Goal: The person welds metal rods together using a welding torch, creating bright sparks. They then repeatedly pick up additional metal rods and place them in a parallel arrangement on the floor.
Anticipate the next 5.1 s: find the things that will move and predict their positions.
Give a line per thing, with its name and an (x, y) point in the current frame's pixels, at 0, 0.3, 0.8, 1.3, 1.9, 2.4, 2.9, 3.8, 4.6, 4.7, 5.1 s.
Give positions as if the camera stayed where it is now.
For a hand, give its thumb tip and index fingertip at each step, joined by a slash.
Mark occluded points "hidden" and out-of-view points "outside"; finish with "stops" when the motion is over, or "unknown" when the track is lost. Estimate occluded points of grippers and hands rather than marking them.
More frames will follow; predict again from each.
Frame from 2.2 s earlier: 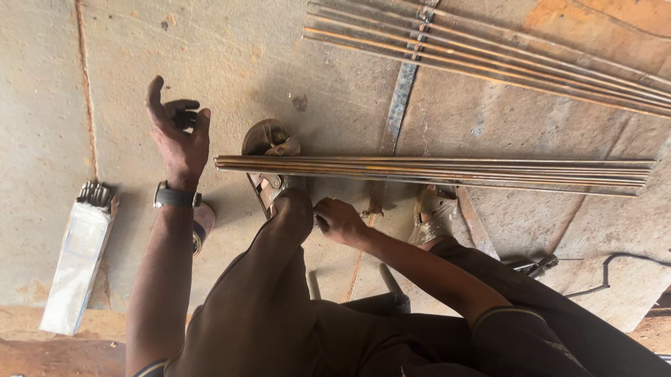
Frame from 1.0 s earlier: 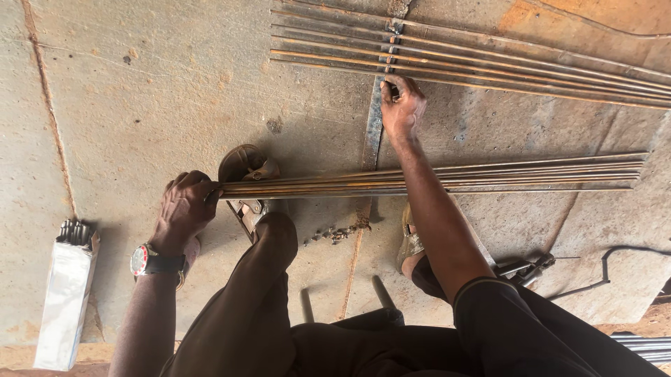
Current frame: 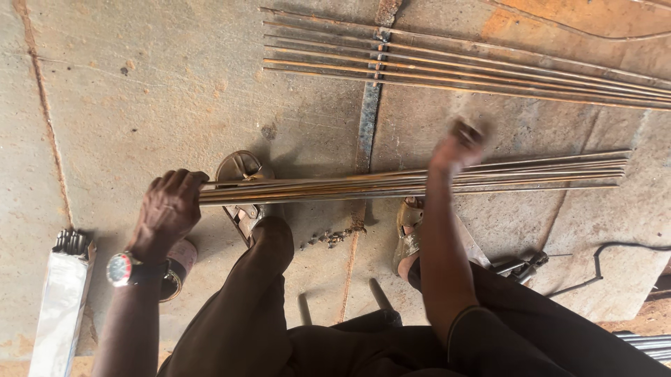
long rusty metal rod: (414, 173) (412, 169) (394, 155) (417, 138) (447, 119) (450, 114) (463, 104) (446, 97) (455, 94) (455, 94) (461, 95)
left hand: (198, 179)/(205, 177) (204, 172)/(201, 165) (193, 174)/(191, 169) (212, 154)/(211, 147) (250, 126)/(248, 121) (261, 109)/(261, 104) (273, 84)/(260, 51) (273, 80)/(248, 25) (229, 105)/(194, 59) (246, 93)/(214, 43) (276, 76)/(252, 21)
right hand: (462, 117)/(489, 118) (477, 151)/(474, 147) (487, 132)/(481, 133) (482, 124)/(487, 129) (498, 109)/(507, 117) (496, 107)/(503, 114) (495, 94)/(503, 100) (495, 92)/(502, 97) (475, 99)/(478, 98) (484, 98)/(483, 102) (486, 84)/(487, 86)

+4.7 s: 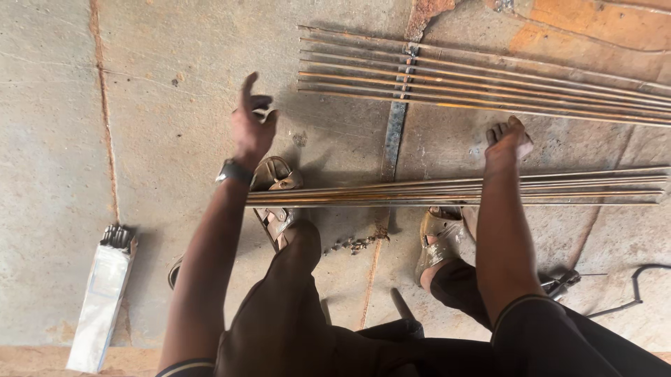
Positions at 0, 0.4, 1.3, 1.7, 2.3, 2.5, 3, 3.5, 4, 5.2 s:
small metal spacer piece: hidden hidden hidden hidden (340, 242) (370, 169) (406, 110) (399, 107) stops
left hand: (279, 105)/(253, 59) (307, 89)/(289, 39) (298, 96)/(277, 46) (245, 135)/(212, 99) (225, 156)/(195, 128) (238, 171)/(223, 145) (243, 197)/(243, 192) (243, 194)/(242, 189) (238, 193)/(243, 187) unknown
right hand: (512, 111)/(511, 116) (514, 98)/(515, 100) (515, 103)/(512, 107) (332, 251)/(332, 243) (341, 239)/(335, 231) (366, 175)/(366, 169) (408, 107)/(407, 98) (396, 101)/(397, 96) (419, 103)/(419, 99) (466, 157)/(464, 156)

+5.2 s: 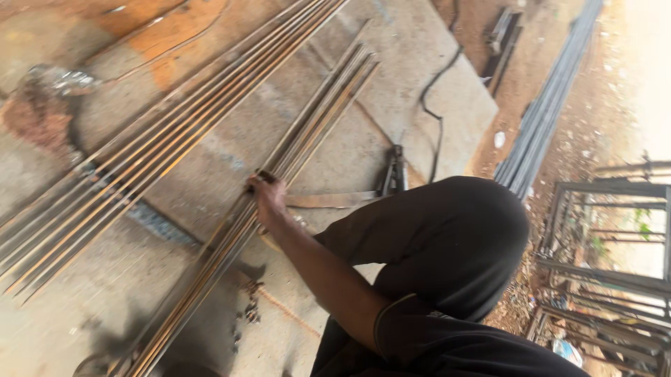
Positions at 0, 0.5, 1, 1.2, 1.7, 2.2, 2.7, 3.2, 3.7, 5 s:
long rusty metal rod: (243, 193) (240, 192) (234, 190) (236, 180) (218, 162) (206, 145) (192, 153) stops
right hand: (247, 171)/(248, 170) (231, 178)/(238, 165) (232, 168)/(237, 160) (237, 161)/(250, 155) (233, 141)/(241, 135) (221, 130)/(233, 127) (219, 126)/(238, 121) (217, 128)/(239, 125) (187, 148)/(188, 142) (178, 211)/(174, 207)

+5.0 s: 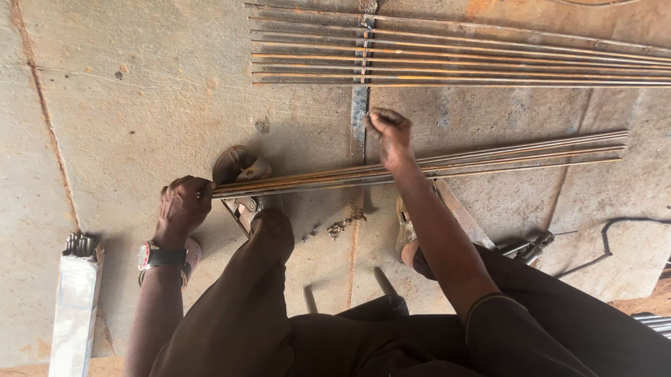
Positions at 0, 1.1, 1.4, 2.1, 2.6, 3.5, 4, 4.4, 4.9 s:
long rusty metal rod: hidden (413, 163) (415, 159) (407, 154) (413, 136) (463, 103) (457, 95) (446, 95) (455, 94)
small metal spacer piece: (369, 115) (363, 90) stops
left hand: (212, 185)/(209, 185) (197, 192)/(201, 192) (193, 185)/(197, 189) (186, 181)/(191, 172) (210, 168)/(208, 163) (256, 109)/(246, 89) (260, 95)/(240, 63) (259, 90)/(238, 56) (258, 90)/(239, 55)
right hand: (370, 110)/(370, 105) (360, 84)/(359, 79) (372, 85)/(371, 81) (461, 132)/(466, 137) (467, 119)/(475, 118) (490, 90)/(497, 92) (488, 91)/(501, 101) (490, 81)/(497, 86) (488, 90)/(501, 100)

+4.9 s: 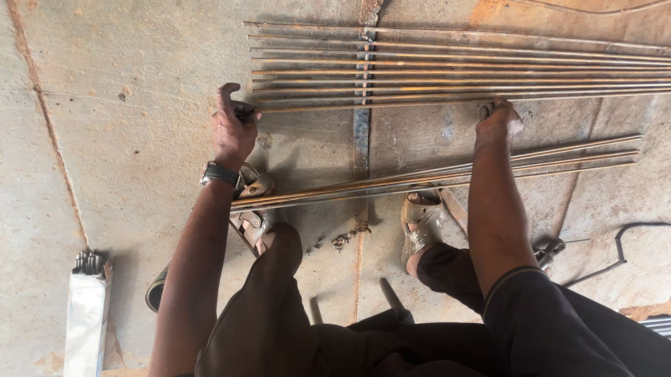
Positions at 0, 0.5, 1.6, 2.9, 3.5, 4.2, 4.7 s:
small metal spacer piece: hidden hidden hidden hidden (319, 235) (371, 111) (365, 108)
left hand: (261, 105)/(240, 71) (254, 117)/(227, 75) (262, 109)/(244, 64) (238, 127)/(204, 87) (201, 176)/(175, 153) (209, 202)/(211, 197) (201, 204)/(205, 198)
right hand: (495, 95)/(509, 105) (476, 82)/(485, 78) (459, 91)/(460, 91) (388, 134)/(393, 135) (318, 232)/(313, 227) (371, 106)/(371, 99) (362, 104)/(362, 96)

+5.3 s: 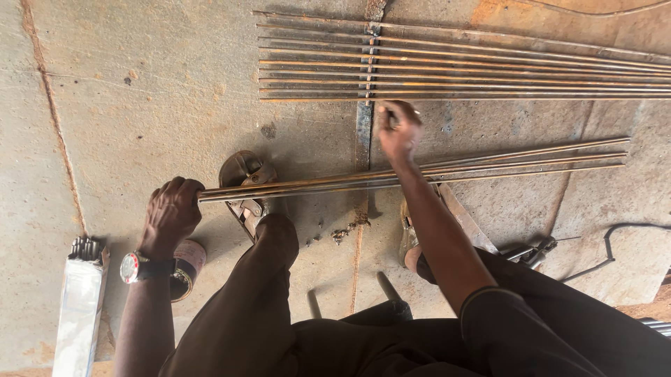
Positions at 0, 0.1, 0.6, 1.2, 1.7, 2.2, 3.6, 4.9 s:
long rusty metal rod: (414, 168) (411, 168) (401, 161) (429, 137) (452, 124) (463, 111) (460, 108) (450, 105)
left hand: (196, 191)/(201, 188) (193, 188)/(198, 185) (204, 178)/(204, 172) (234, 165)/(231, 159) (256, 144)/(257, 134) (266, 116)/(251, 89) (265, 111)/(255, 71) (217, 167)/(201, 142)
right hand: (383, 98)/(383, 94) (414, 103)/(417, 99) (469, 137)/(470, 139) (486, 121)/(493, 126) (506, 109)/(506, 107) (496, 100)/(505, 103) (494, 101)/(496, 102) (317, 230)/(309, 219)

